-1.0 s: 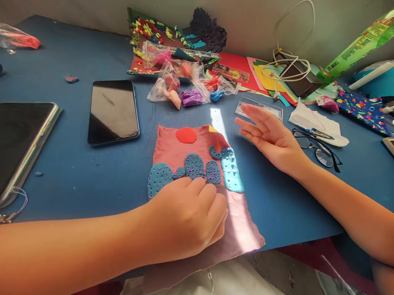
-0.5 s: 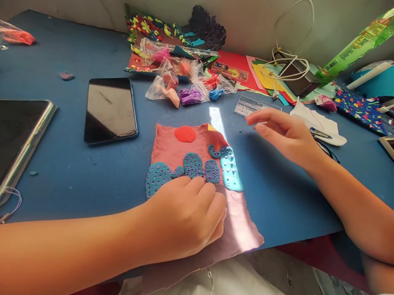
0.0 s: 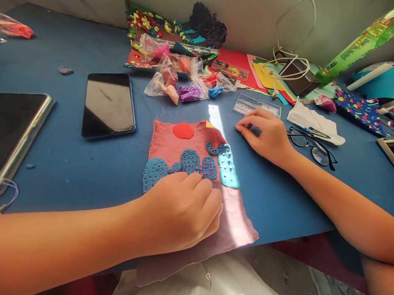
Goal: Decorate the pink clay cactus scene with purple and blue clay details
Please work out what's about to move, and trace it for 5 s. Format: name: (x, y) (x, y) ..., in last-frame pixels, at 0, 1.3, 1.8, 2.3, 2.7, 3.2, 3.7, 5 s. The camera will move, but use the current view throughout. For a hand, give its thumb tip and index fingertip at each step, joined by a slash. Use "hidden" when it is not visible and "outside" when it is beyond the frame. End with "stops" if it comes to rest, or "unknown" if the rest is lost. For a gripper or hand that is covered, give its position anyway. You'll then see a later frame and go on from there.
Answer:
left hand: (216, 203)/(199, 216) (214, 203)/(222, 187) (213, 203)/(221, 186) (215, 204)/(214, 193) (217, 202)/(211, 211) (224, 213)/(208, 224) (223, 207)/(218, 212) (222, 215)/(205, 215)

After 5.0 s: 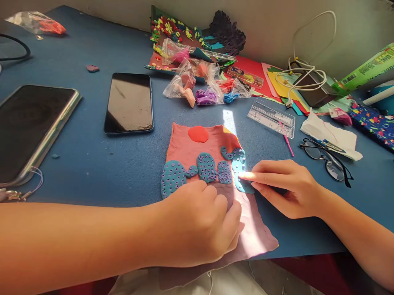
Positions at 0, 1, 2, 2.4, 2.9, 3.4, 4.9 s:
left hand: (236, 223)/(218, 221) (236, 209)/(228, 216) (232, 211)/(216, 223) (230, 211)/(217, 222) (232, 213)/(215, 225) (232, 213)/(216, 225) (229, 212)/(212, 224)
right hand: (258, 182)/(244, 185) (257, 211)/(255, 209) (264, 180)/(259, 181) (268, 180)/(260, 186) (266, 187)/(262, 196) (262, 187)/(256, 194) (256, 189)/(251, 195)

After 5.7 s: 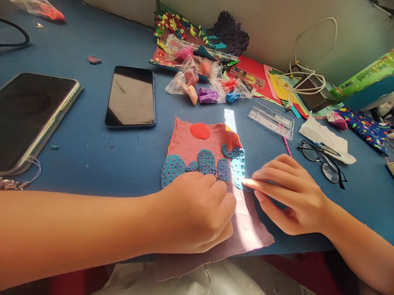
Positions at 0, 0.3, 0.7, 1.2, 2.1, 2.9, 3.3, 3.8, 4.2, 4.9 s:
small lump of purple clay: hidden hidden hidden hidden hidden (253, 217) (253, 215) (249, 209) (247, 205) hidden
left hand: (229, 208)/(210, 219) (229, 208)/(210, 219) (228, 207)/(211, 219) (235, 212)/(222, 218) (248, 233)/(239, 226) (236, 214)/(236, 219) (242, 217)/(236, 217) (240, 211)/(229, 216) (240, 211)/(230, 212) (233, 202)/(223, 212)
right hand: (259, 189)/(250, 192) (264, 191)/(253, 192) (266, 188)/(255, 189) (256, 201)/(248, 200) (266, 230)/(262, 232) (270, 224)/(256, 219) (268, 214)/(257, 221) (280, 214)/(266, 213) (272, 214)/(258, 215) (274, 212)/(258, 211)

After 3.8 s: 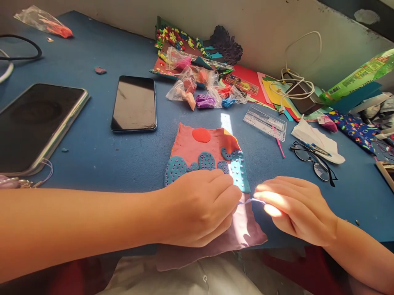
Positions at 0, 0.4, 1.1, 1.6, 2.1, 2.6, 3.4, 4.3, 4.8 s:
tiny pinch of purple clay: hidden hidden hidden hidden hidden (261, 193) (250, 173) (271, 175) hidden
left hand: (234, 204)/(225, 210) (234, 204)/(226, 207) (228, 197)/(219, 207) (230, 197)/(224, 205) (233, 202)/(222, 208) stops
right hand: (269, 205)/(258, 206) (264, 207)/(251, 208) (265, 205)/(251, 205) (259, 196)/(268, 210) (259, 189)/(275, 216) (260, 190)/(274, 217) (257, 182)/(249, 177) (255, 179)/(266, 180) (255, 180)/(246, 177)

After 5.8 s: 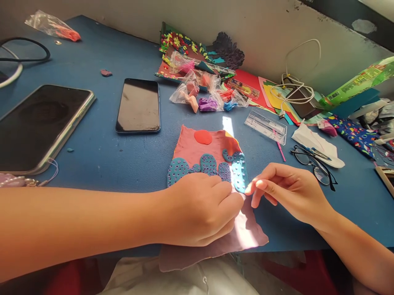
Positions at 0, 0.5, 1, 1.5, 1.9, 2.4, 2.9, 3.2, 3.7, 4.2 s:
left hand: (234, 207)/(219, 215) (234, 207)/(217, 215) (234, 208)/(217, 218) (233, 207)/(217, 217) (234, 208)/(218, 217) (233, 207)/(216, 216) (234, 209)/(218, 215) (234, 209)/(217, 215) (233, 208)/(216, 216) (250, 231)/(231, 205)
right hand: (252, 180)/(260, 191) (256, 175)/(254, 173) (260, 173)/(268, 180) (266, 182)/(269, 191) (267, 174)/(268, 193) (264, 174)/(266, 184) (290, 156)/(286, 183) (286, 156)/(283, 175) (286, 155)/(292, 180) (247, 211)/(243, 209)

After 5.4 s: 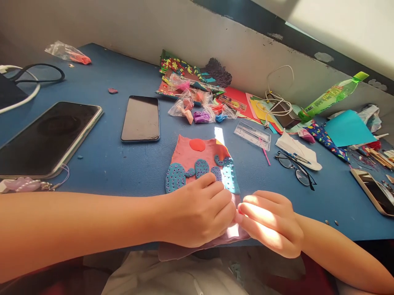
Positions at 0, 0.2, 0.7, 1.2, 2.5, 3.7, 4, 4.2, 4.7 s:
small lump of purple clay: hidden hidden hidden hidden (232, 212) (237, 223) hidden hidden hidden
left hand: (231, 216)/(216, 221) (230, 215)/(218, 218) (227, 211)/(228, 212) (232, 224)/(229, 219) (223, 209)/(231, 217) (231, 225)/(224, 234) (233, 213)/(229, 219) (233, 214)/(226, 221) (222, 206)/(233, 213)
right hand: (241, 224)/(239, 227) (240, 223)/(241, 226) (249, 217)/(243, 221) (252, 216)/(242, 215) (243, 217)/(239, 219) (246, 232)/(241, 225) (257, 229)/(239, 220) (257, 226)/(240, 220) (251, 216)/(241, 212)

